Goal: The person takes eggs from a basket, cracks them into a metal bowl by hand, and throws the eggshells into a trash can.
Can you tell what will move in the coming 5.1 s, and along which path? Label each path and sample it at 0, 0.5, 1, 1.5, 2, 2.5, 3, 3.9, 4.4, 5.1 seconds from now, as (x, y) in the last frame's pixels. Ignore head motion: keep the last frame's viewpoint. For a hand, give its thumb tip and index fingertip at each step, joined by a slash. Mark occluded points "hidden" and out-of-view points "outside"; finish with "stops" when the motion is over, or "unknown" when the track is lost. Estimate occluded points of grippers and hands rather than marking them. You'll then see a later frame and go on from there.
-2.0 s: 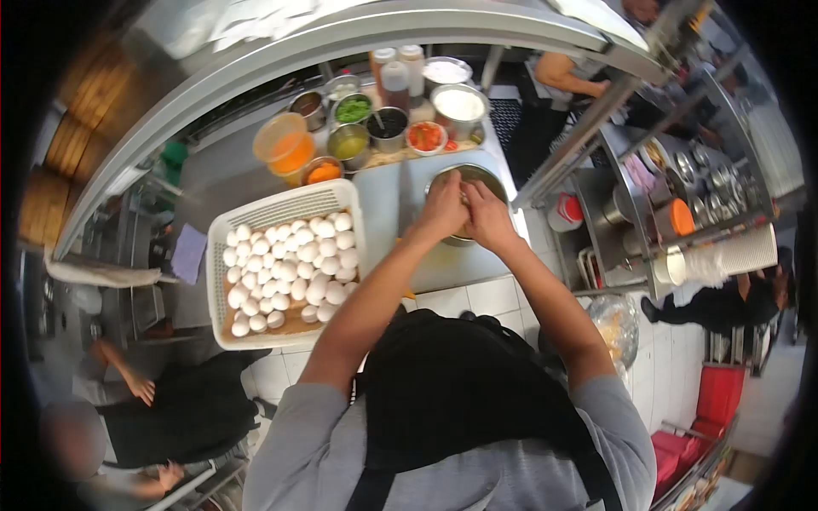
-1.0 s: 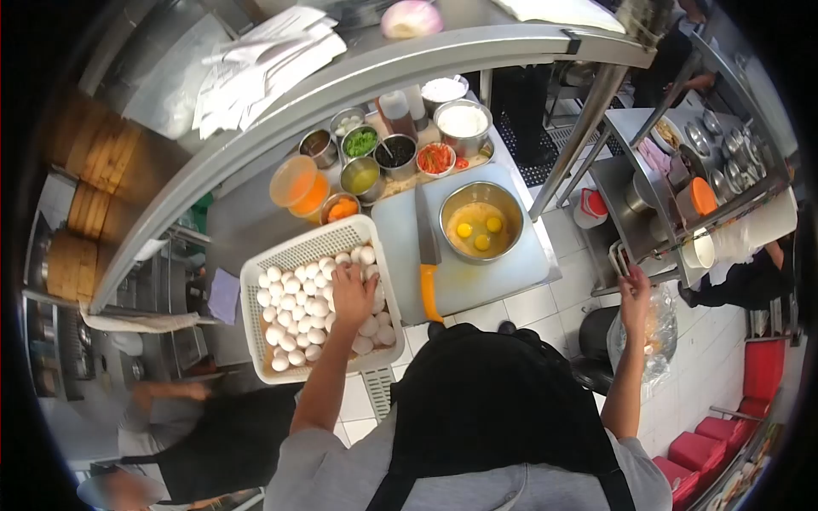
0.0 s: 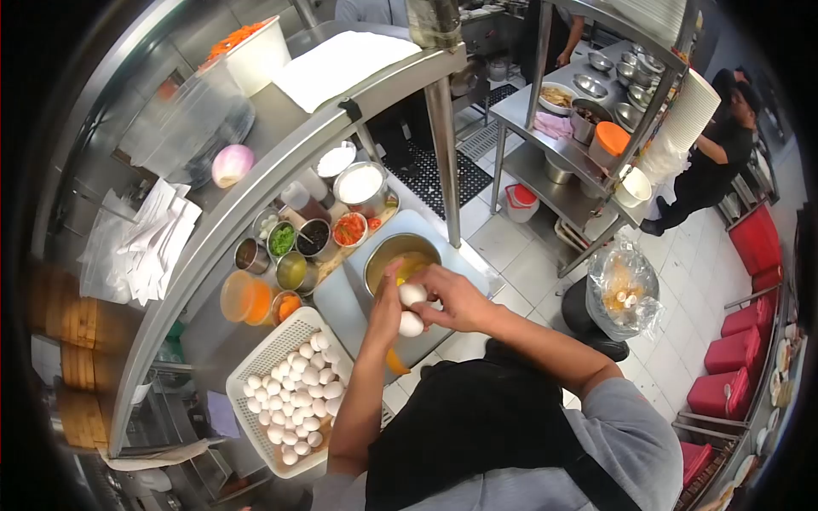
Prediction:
white egg: (412, 294) (463, 191) (419, 254) (428, 246) (437, 237) (446, 229) (503, 290) hidden hidden hidden
white egg: (410, 323) (389, 314) (402, 294) (396, 300) (398, 287) (400, 272) (456, 274) (450, 246) (391, 261) (463, 255)
left hand: (384, 264)/(401, 258) (374, 274)/(391, 275) (412, 266)/(411, 247) (407, 269)/(399, 266) (397, 265)/(391, 254) (400, 230)/(405, 230) (444, 223)/(466, 236) (445, 250)/(441, 229) (399, 260)/(396, 254) (465, 261)/(452, 237)
right hand: (422, 302)/(412, 280) (472, 187)/(463, 176) (421, 244)/(417, 245) (404, 282)/(399, 266) (409, 273)/(396, 258) (454, 242)/(453, 215) (512, 284)/(515, 252) (458, 223)/(448, 230) (398, 274)/(395, 254) (468, 269)/(467, 240)

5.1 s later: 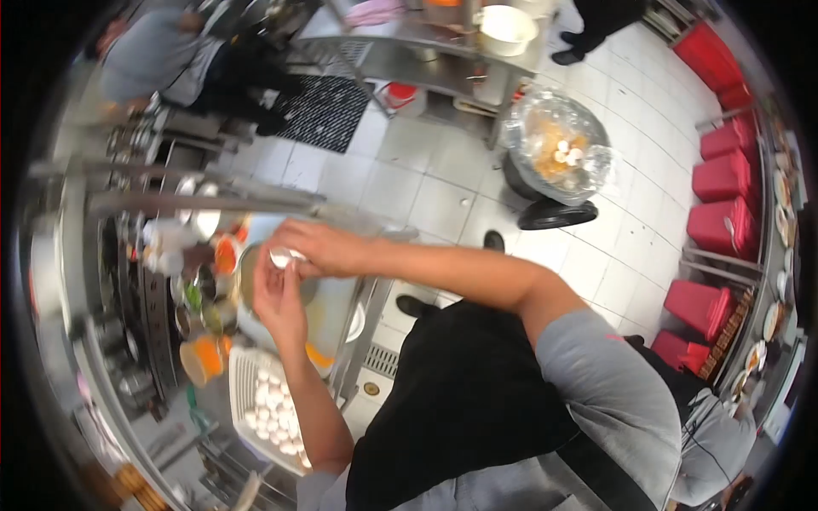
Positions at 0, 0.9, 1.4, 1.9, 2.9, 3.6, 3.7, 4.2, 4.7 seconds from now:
white egg: hidden (462, 201) (461, 210) (498, 152) hidden hidden hidden hidden hidden
white egg: (282, 257) hidden hidden (570, 171) hidden hidden hidden hidden hidden
white egg: hidden hidden hidden hidden hidden (251, 389) (247, 359) (261, 162) (240, 305)
white egg: hidden hidden hidden hidden hidden (263, 405) (260, 403) (253, 353) (253, 331)
left hand: (288, 260)/(267, 241) (472, 216)/(463, 202) (469, 221)/(467, 210) (507, 167)/(505, 155) (282, 408)/(265, 406) (249, 402)/(248, 399) (244, 394)/(245, 394) (234, 337)/(235, 335) (237, 310)/(230, 289)
right hand: (295, 268)/(271, 246) (562, 162)/(556, 153) (550, 148)/(554, 147) (572, 176)/(576, 170) (288, 391)/(280, 391) (256, 388)/(243, 388) (254, 357)/(235, 351) (257, 163)/(256, 140) (232, 296)/(236, 286)

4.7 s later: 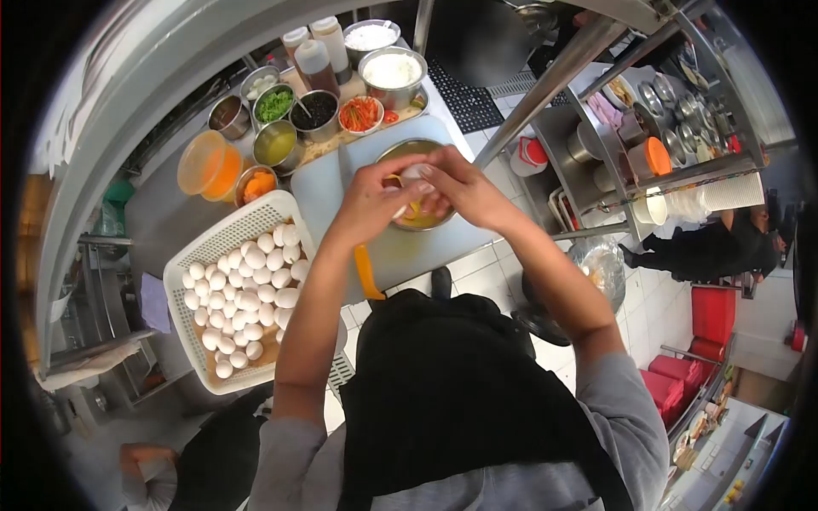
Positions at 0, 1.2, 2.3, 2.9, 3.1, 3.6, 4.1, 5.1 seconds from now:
white egg: hidden (323, 225) (322, 233) (410, 191) (432, 190) (421, 188) (421, 174) hidden
white egg: (399, 208) (318, 259) (318, 266) (388, 221) (410, 214) hidden hidden (540, 148)
left hand: (420, 178)/(422, 155) (311, 222)/(323, 208) (309, 228)/(324, 215) (403, 192)/(412, 174) (429, 190)/(437, 173) (425, 188)/(417, 179) (424, 176)/(422, 156) (477, 159)/(472, 151)
right hand: (429, 164)/(421, 158) (443, 190)/(442, 190) (465, 205)/(462, 204) (621, 281)/(628, 260) (540, 238)/(543, 211) (425, 199)/(420, 175) (433, 187)/(424, 160) (545, 148)/(552, 135)

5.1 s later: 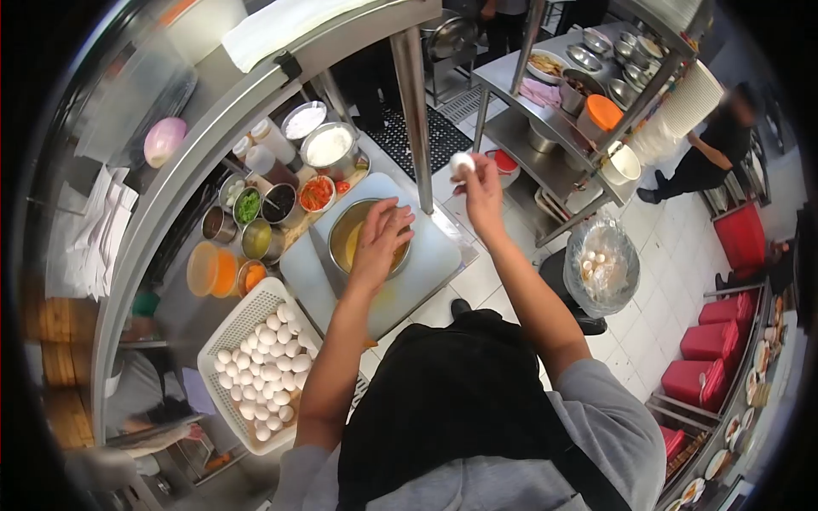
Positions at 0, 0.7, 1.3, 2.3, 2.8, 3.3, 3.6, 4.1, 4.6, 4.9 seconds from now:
white egg: (461, 165) (382, 219) (363, 232) (526, 215) hidden hidden hidden hidden hidden hidden
white egg: hidden hidden hidden hidden hidden (301, 324) (404, 227) (450, 160) (371, 229) (365, 232)
white egg: hidden hidden hidden hidden hidden (292, 341) (352, 278) (348, 272) hidden hidden
left hand: (391, 204)/(395, 196) (380, 223)/(385, 206) (362, 231)/(360, 221) (267, 315)/(250, 306) (279, 326)/(267, 317) (316, 333)/(296, 309) (375, 271)/(354, 235) (350, 238)/(354, 229) (368, 231)/(372, 213) (368, 230)/(369, 222)
right hand: (463, 163)/(470, 146) (386, 203)/(384, 207) (361, 239)/(354, 221) (541, 218)/(521, 197) (562, 247)/(560, 232) (353, 320)/(341, 297) (414, 227)/(409, 206) (457, 155)/(451, 143) (374, 219)/(377, 217) (366, 242)/(365, 222)

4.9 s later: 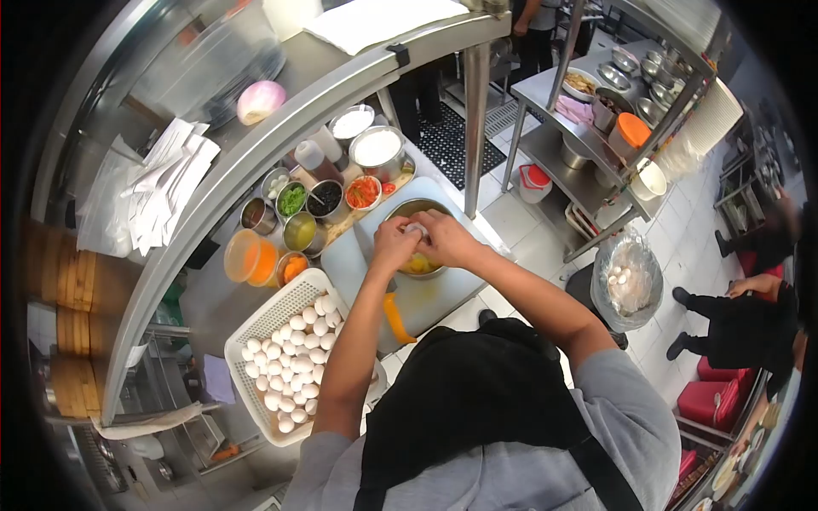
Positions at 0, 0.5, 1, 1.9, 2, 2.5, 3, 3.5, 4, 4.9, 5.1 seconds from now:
white egg: (414, 230) (409, 228) (516, 213) hidden hidden hidden hidden hidden hidden hidden hidden
white egg: hidden hidden (408, 240) (483, 202) (503, 180) (497, 145) (480, 217) (466, 232) (518, 133) (414, 234) (417, 233)
white paper slip: hidden hidden hidden (137, 332) (137, 332) (137, 332) (157, 350) (98, 121) (137, 157) stops
left hand: (417, 228)/(417, 221) (411, 231)/(408, 219) (414, 211)/(422, 211) (471, 193)/(490, 196) (462, 191)/(470, 194) (356, 235)/(357, 225) (153, 356)/(150, 347) (76, 141)/(79, 116) (100, 185)/(68, 190) (414, 231)/(414, 229) (414, 231)/(411, 229)
right hand: (416, 238)/(415, 219) (426, 231)/(420, 214) (510, 220)/(517, 196) (484, 205)/(477, 190) (507, 180)/(502, 171) (498, 138)/(488, 133) (489, 198)/(473, 202) (474, 216)/(453, 216) (525, 128)/(517, 117) (419, 237)/(412, 218) (415, 244)/(409, 225)

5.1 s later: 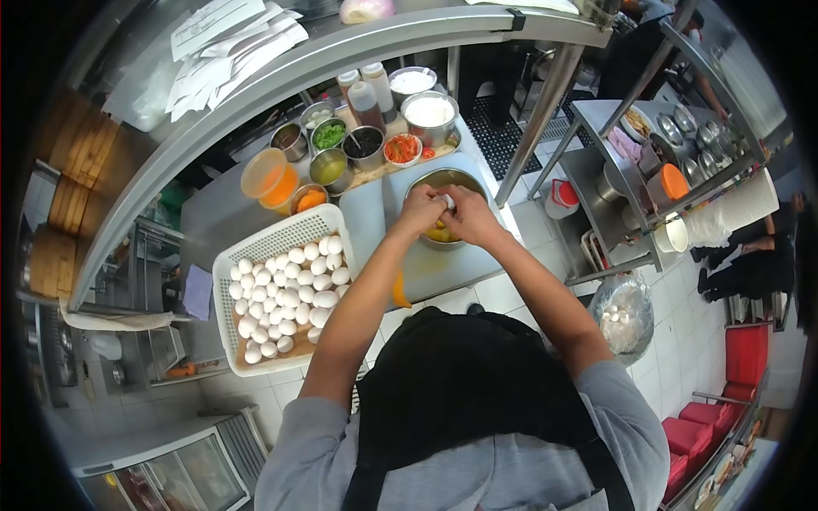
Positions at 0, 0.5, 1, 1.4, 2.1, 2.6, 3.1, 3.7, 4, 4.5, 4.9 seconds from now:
white egg: (447, 202) (437, 196) (534, 203) hidden hidden hidden hidden hidden hidden hidden hidden
white egg: hidden hidden (333, 243) (335, 243) (556, 172) (511, 192) (456, 201) (449, 199) (482, 194) hidden hidden
left hand: (445, 199)/(441, 197) (429, 198)/(432, 179) (326, 214)/(315, 197) (341, 250)/(333, 229) (457, 210)/(462, 193) (465, 205)/(467, 181) (451, 198)/(453, 193) (444, 200)/(444, 181) (459, 201)/(455, 175) (343, 294)/(333, 272) (347, 309)/(331, 289)
right hand: (443, 211)/(442, 192) (459, 205)/(443, 182) (534, 209)/(535, 186) (646, 291)/(660, 281) (563, 170)/(561, 160) (528, 182)/(507, 180) (453, 212)/(451, 188) (457, 208)/(450, 185) (483, 200)/(484, 183) (644, 305)/(659, 300) (493, 270)/(488, 253)

